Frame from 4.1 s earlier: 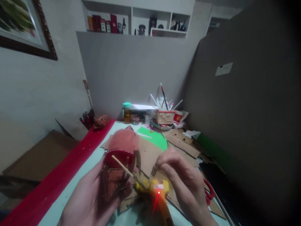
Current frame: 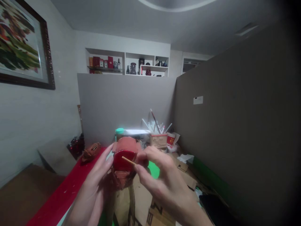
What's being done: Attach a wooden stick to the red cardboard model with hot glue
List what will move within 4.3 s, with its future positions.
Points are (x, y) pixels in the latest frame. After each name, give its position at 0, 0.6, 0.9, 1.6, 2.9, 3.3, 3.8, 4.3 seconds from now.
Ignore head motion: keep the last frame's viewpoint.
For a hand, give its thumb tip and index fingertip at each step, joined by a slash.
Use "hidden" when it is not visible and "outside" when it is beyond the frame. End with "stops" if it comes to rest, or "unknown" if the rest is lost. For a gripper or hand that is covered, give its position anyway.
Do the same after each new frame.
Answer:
red cardboard boat model: (125, 161) (126, 160) (126, 157) (128, 156) (126, 154) (126, 154) (128, 155) (126, 158)
wooden stick with cardboard paddle: (133, 163) (130, 163) (130, 162) (125, 167) (122, 165) (121, 164) (123, 167) (124, 165)
left hand: (114, 152)/(114, 145) (123, 158)/(120, 146) (120, 158)/(118, 146) (133, 167)/(131, 160) (128, 166)/(127, 169) (128, 165)/(123, 163) (129, 167)/(127, 169) (118, 146)/(126, 149)
right hand: (137, 166)/(136, 171) (136, 166)/(135, 170) (135, 165)/(136, 170) (129, 169)/(129, 173) (133, 168)/(126, 172) (128, 169)/(126, 173) (131, 172)/(129, 179) (130, 168)/(127, 174)

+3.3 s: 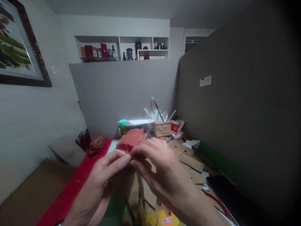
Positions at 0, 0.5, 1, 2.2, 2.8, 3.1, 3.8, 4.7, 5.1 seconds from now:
red cardboard boat model: (130, 144) (132, 145) (130, 148) (131, 147) (135, 148) (138, 149) (129, 167) (114, 180) (106, 192)
wooden stick with cardboard paddle: (126, 154) (128, 158) (129, 155) (131, 155) (138, 157) (145, 159) (131, 181) (119, 191) (106, 214)
left hand: (133, 155)/(127, 153) (135, 157)/(133, 159) (120, 136)/(129, 139) (123, 137)/(131, 137) (124, 149)/(131, 149) (128, 153)/(138, 152) (111, 172)/(122, 170) outside outside
right hand: (134, 159)/(132, 163) (137, 162)/(135, 169) (136, 158)/(133, 164) (156, 131)/(152, 138) (147, 133)/(147, 126) (149, 131)/(146, 128) (138, 142)/(138, 137) (124, 152)/(125, 150) (115, 160)/(120, 154)

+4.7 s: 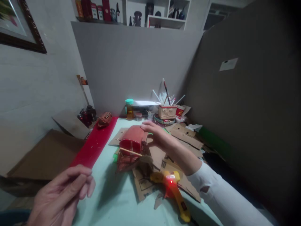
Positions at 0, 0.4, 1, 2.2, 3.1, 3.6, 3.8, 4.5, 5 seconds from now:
red cardboard boat model: (131, 146) (127, 153) (121, 163) (117, 170) (126, 161) (134, 157) (134, 156) (137, 159) (137, 160)
wooden stick with cardboard paddle: (135, 154) (129, 167) (125, 180) (120, 193) (126, 183) (135, 179) (134, 180) (136, 184) (134, 183)
left hand: (88, 173)/(84, 171) (97, 181)/(91, 177) (85, 195)/(76, 218) (100, 193)/(97, 174) (127, 181)/(129, 176) (133, 177)/(135, 176) (133, 177)/(135, 179) (138, 187)/(133, 184) (135, 181)/(136, 178)
right hand: (140, 125)/(139, 124) (135, 129)/(136, 126) (129, 137)/(129, 133) (125, 145)/(125, 138) (140, 181)/(133, 179) (144, 180)/(140, 184) (148, 182)/(141, 188) (146, 190)/(143, 202) (141, 186)/(140, 191)

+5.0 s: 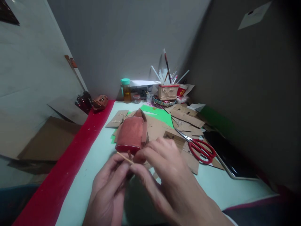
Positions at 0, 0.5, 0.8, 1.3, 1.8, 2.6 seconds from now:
red cardboard boat model: (131, 137) (121, 137) (113, 136) (114, 138) (116, 140) (122, 139)
wooden stick with cardboard paddle: (128, 160) (124, 158) (115, 157) (115, 162) (116, 163) (123, 157)
left hand: (130, 158)/(131, 155) (115, 152)/(118, 149) (112, 151)/(110, 148) (114, 156)/(109, 154) (115, 159)/(114, 161) (114, 157)/(117, 154)
right hand: (135, 163)/(135, 167) (156, 154)/(152, 157) (155, 156)/(151, 159) (131, 178)/(129, 173) (132, 171)/(125, 175) (139, 171)/(135, 169)

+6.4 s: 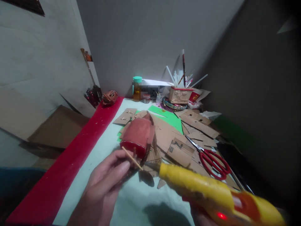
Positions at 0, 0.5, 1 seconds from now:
red cardboard boat model: (138, 139) (119, 135) (125, 135)
wooden stick with cardboard paddle: (136, 163) (119, 158) (125, 159)
left hand: (128, 158)/(132, 155) (115, 152)/(114, 150) (119, 155)/(117, 152)

